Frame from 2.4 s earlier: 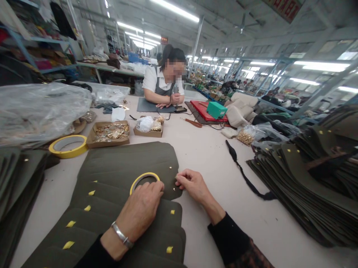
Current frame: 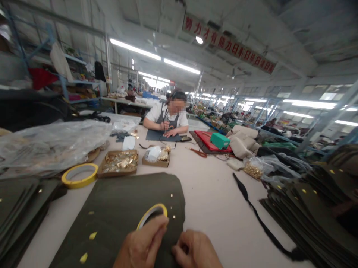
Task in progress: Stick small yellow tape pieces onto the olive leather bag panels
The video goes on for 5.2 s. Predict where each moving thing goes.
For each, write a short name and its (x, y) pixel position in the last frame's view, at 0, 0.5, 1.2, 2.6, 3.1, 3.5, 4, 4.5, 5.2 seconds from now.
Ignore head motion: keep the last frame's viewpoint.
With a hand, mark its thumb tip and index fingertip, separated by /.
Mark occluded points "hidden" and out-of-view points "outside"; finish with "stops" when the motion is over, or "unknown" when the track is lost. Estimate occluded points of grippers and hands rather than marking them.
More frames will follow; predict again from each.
yellow tape roll: (152, 221) (153, 219) (152, 220) (143, 227) (138, 226) (144, 228) (144, 213) (148, 213) (149, 215)
left hand: (163, 228)/(170, 222) (165, 229)/(168, 208) (164, 229)/(167, 232) (153, 239)/(161, 241) (154, 233)/(158, 239) (156, 237)/(160, 241) (152, 226)/(157, 229) (159, 224)/(166, 218) (160, 226)/(167, 222)
right hand: (180, 246)/(179, 252) (173, 226)/(165, 228) (178, 212)/(178, 216) (178, 214)/(176, 217) (179, 214)/(177, 207) (179, 214)/(175, 210) (177, 217)/(175, 217) (178, 203)/(175, 203) (171, 221)/(166, 229)

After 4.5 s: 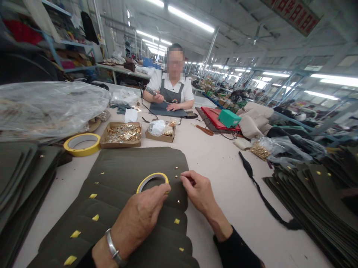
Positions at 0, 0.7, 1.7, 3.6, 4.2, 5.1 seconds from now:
left hand: (164, 196)/(171, 191) (165, 198)/(171, 195) (159, 204)/(165, 206) unknown
right hand: (183, 178)/(180, 178) (176, 195)/(171, 201) (182, 201)/(178, 205) (185, 208)/(176, 214) (176, 196)/(169, 197) (180, 183)/(181, 187)

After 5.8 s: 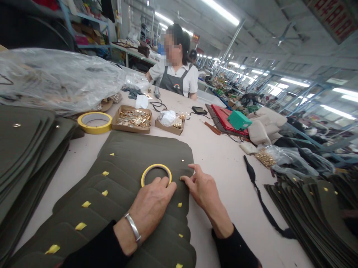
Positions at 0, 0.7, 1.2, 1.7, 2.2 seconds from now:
yellow tape roll: (156, 177) (153, 181) (162, 180) (163, 181) (161, 175)
left hand: (164, 191)/(169, 195) (162, 191)/(169, 195) (176, 189)/(183, 174) (175, 190)/(177, 193) (173, 184)/(174, 186)
right hand: (186, 177)/(186, 170) (187, 181)/(182, 185) (184, 189)/(177, 185) (187, 189)/(181, 192) (192, 175)/(190, 178)

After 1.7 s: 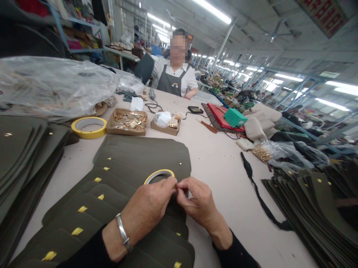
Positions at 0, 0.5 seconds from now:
left hand: (171, 190)/(173, 193) (169, 184)/(171, 186)
right hand: (182, 188)/(177, 192) (188, 175)/(187, 177)

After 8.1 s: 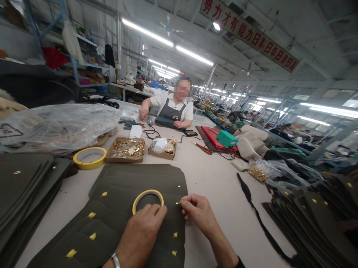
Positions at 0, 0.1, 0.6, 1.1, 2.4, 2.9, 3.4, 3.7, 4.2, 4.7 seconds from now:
small yellow tape piece: hidden hidden hidden hidden hidden hidden hidden (186, 191) (179, 195) (179, 195)
left hand: (155, 215)/(163, 217) (154, 218)/(164, 219) (154, 220)/(164, 222) (154, 221)/(164, 223) (163, 212)/(170, 201) (161, 214)/(170, 198) (156, 212)/(163, 218) stops
right hand: (182, 200)/(181, 204) (180, 201)/(178, 206) (180, 202)/(177, 196) (180, 204)/(174, 206) (177, 206)/(170, 205) (172, 210)/(167, 216) (171, 207)/(168, 212) (186, 187)/(185, 192) (182, 194)/(180, 199) (184, 196)/(180, 199)

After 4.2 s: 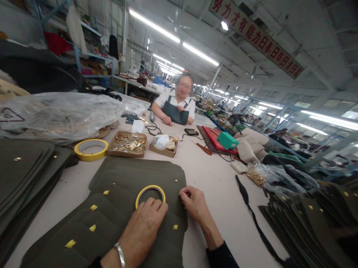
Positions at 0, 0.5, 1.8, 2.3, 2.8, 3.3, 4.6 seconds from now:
yellow tape roll: (150, 199) (150, 198) (154, 200) (149, 200) (150, 201) (149, 202) (156, 204)
small yellow tape piece: hidden hidden hidden (168, 203) (181, 219) hidden hidden
left hand: (157, 214)/(164, 217) (157, 211)/(164, 215) (164, 208)/(169, 192) (163, 208)/(165, 213) (159, 215)/(164, 220) (161, 215)/(164, 219) (166, 216)/(175, 198)
right hand: (183, 193)/(180, 197) (184, 194)/(181, 197) (172, 207)/(167, 210) (172, 204)/(169, 207) (183, 219)/(183, 224) (184, 219)/(182, 207) (176, 217)/(169, 217)

